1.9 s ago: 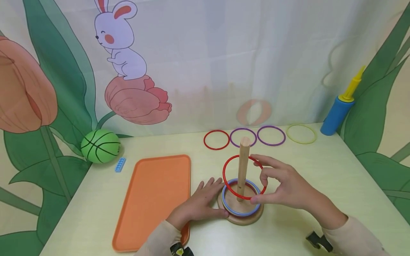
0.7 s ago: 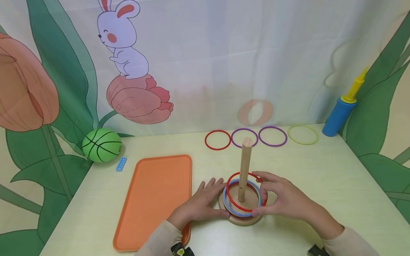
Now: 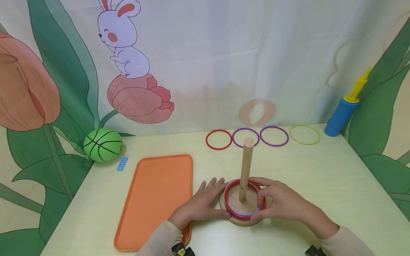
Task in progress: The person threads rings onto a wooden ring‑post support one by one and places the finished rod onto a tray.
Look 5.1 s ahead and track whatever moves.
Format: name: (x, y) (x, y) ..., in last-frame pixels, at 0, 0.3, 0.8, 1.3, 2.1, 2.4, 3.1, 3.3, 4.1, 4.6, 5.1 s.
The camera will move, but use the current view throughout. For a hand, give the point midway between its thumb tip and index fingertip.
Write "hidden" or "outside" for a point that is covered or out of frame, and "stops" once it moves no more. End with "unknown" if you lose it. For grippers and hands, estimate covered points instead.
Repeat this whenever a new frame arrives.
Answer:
yellow plastic ring: (305, 135) (305, 135) (305, 135) (305, 135) (305, 135) (305, 135) (305, 135) (305, 135) (310, 148) (309, 153) (305, 155)
right hand: (253, 207) (252, 207) (250, 207) (246, 202) (253, 181) (263, 167) (287, 145) (292, 142) (297, 156) (297, 160) (295, 161)

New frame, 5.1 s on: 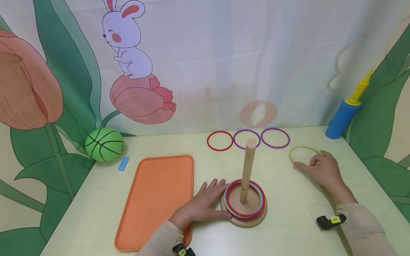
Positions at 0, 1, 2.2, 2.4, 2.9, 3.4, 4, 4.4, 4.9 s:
yellow plastic ring: (306, 157) (292, 154) (281, 144) (280, 143) (280, 141) (281, 133) (280, 128) (269, 135) (261, 143)
right hand: (296, 162) (286, 161) (277, 155) (275, 155) (277, 154) (279, 148) (277, 144) (269, 151) (263, 159)

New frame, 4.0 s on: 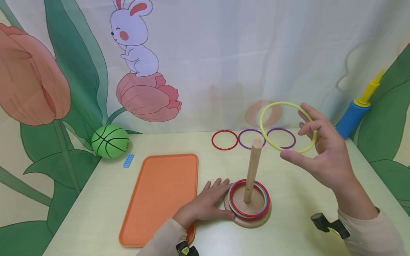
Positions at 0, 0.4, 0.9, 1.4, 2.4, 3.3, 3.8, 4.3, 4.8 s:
yellow plastic ring: (288, 128) (278, 135) (269, 143) (263, 153) (257, 166) (258, 167) (256, 168) (253, 176) (249, 190)
right hand: (284, 144) (276, 151) (269, 159) (264, 168) (259, 175) (258, 174) (255, 175) (250, 178) (246, 185)

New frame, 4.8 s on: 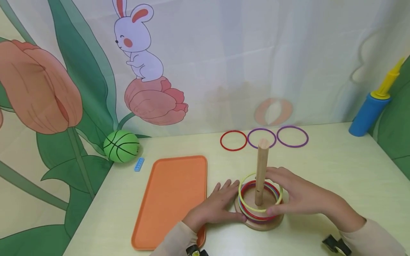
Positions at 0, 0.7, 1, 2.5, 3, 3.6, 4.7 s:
yellow plastic ring: (260, 192) (261, 201) stops
purple plastic ring: (293, 137) (293, 137) (293, 137) (293, 137) (294, 137) (301, 143) (302, 138)
right hand: (255, 188) (256, 195) (256, 196) (285, 139) (292, 142) (294, 152) (295, 147)

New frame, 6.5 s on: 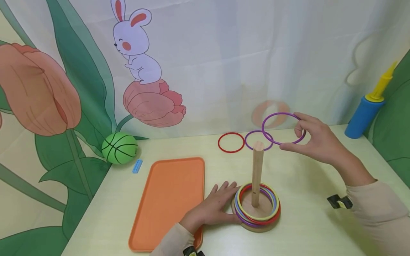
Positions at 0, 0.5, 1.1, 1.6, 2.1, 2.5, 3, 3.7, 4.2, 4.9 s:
purple plastic ring: (284, 129) (286, 122) (290, 115) (279, 124) (267, 139) (262, 147) (267, 151) (264, 159) (264, 167) (263, 174)
right hand: (284, 142) (288, 138) (295, 136) (288, 146) (277, 159) (273, 164) (274, 169) (274, 177) (272, 184) (272, 189)

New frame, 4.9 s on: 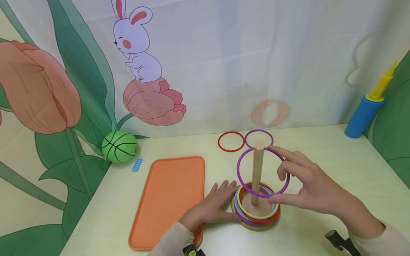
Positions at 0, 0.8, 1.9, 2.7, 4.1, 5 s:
purple plastic ring: (263, 172) (262, 180) (259, 190) (258, 197) stops
right hand: (273, 187) (271, 196) (265, 201) (264, 209) (267, 167) (260, 148)

